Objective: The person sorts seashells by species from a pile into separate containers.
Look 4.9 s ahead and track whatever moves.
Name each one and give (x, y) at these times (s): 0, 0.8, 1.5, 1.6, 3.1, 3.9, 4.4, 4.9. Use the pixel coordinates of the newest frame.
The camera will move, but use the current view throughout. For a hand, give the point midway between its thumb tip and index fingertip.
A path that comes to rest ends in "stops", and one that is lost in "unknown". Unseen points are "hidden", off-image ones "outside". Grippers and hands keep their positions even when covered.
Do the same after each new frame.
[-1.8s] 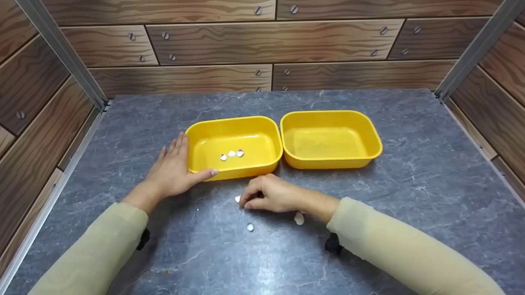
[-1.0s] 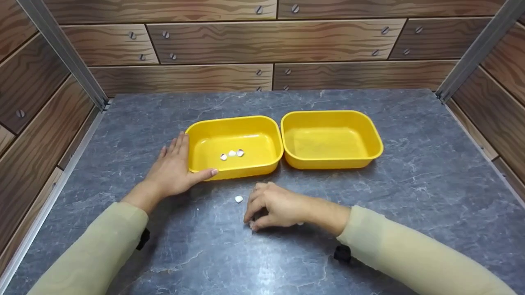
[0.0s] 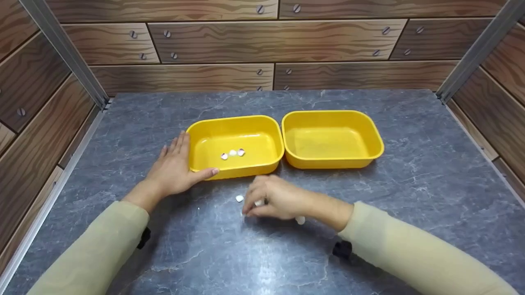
small white seashell: (244, 215) (252, 139) hidden hidden hidden hidden hidden hidden
right hand: (254, 216) (260, 144) (260, 142) (259, 143) (245, 201) stops

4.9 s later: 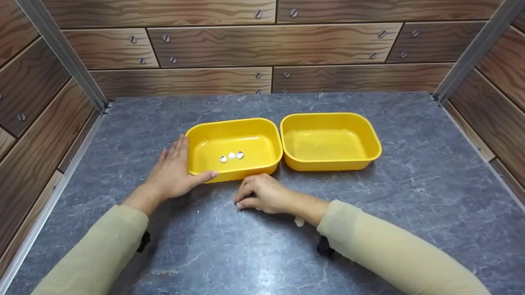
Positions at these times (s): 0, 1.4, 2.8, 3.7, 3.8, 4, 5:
small white seashell: (238, 205) (237, 205) (251, 147) (240, 157) stops
right hand: (244, 207) (245, 208) (258, 152) (270, 140) (277, 136) (302, 126) (366, 136)

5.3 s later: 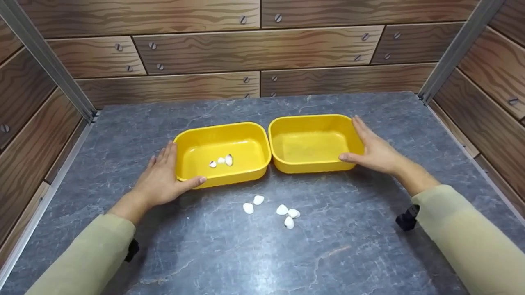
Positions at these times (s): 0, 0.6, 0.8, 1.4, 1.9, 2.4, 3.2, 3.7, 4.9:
larger white clam shell: (248, 208) (248, 208) (248, 208) (248, 208) (248, 208) (248, 208) (248, 208) (248, 209) (261, 199)

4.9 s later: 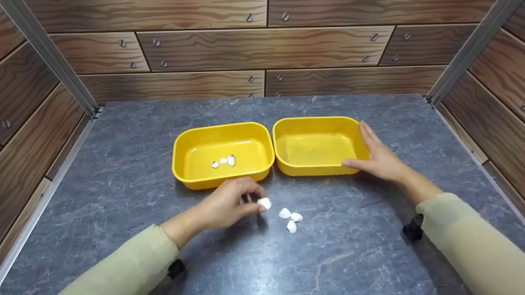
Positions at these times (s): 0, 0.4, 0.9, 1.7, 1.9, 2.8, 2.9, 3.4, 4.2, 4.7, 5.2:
larger white clam shell: (264, 203) (284, 155) (288, 128) (299, 138) (296, 157) stops
left hand: (273, 208) (293, 162) (296, 135) (306, 143) (307, 142) (296, 183) (293, 191) (275, 206) (270, 206) stops

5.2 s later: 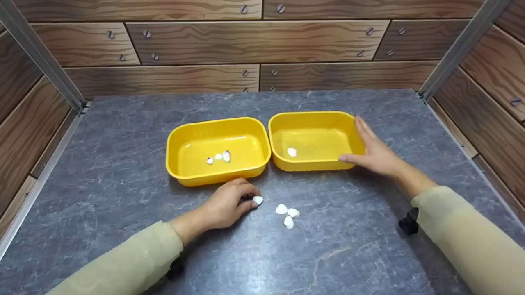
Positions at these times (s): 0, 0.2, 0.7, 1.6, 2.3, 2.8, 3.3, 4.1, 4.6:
larger white clam shell: (258, 200) (257, 201) (263, 200) (290, 137) (308, 137) (322, 156) stops
left hand: (266, 203) (266, 203) (271, 203) (295, 142) (311, 141) (316, 139) (317, 153) (297, 201) (291, 210)

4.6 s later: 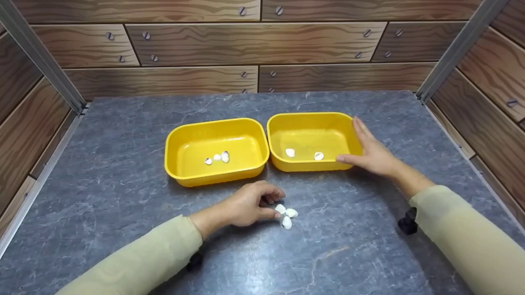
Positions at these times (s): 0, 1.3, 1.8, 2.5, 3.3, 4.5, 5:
larger white clam shell: (280, 209) (280, 210) (279, 210) (279, 205) (290, 162) (306, 129) (309, 150)
left hand: (289, 210) (288, 214) (287, 215) (287, 209) (299, 167) (314, 136) (318, 136)

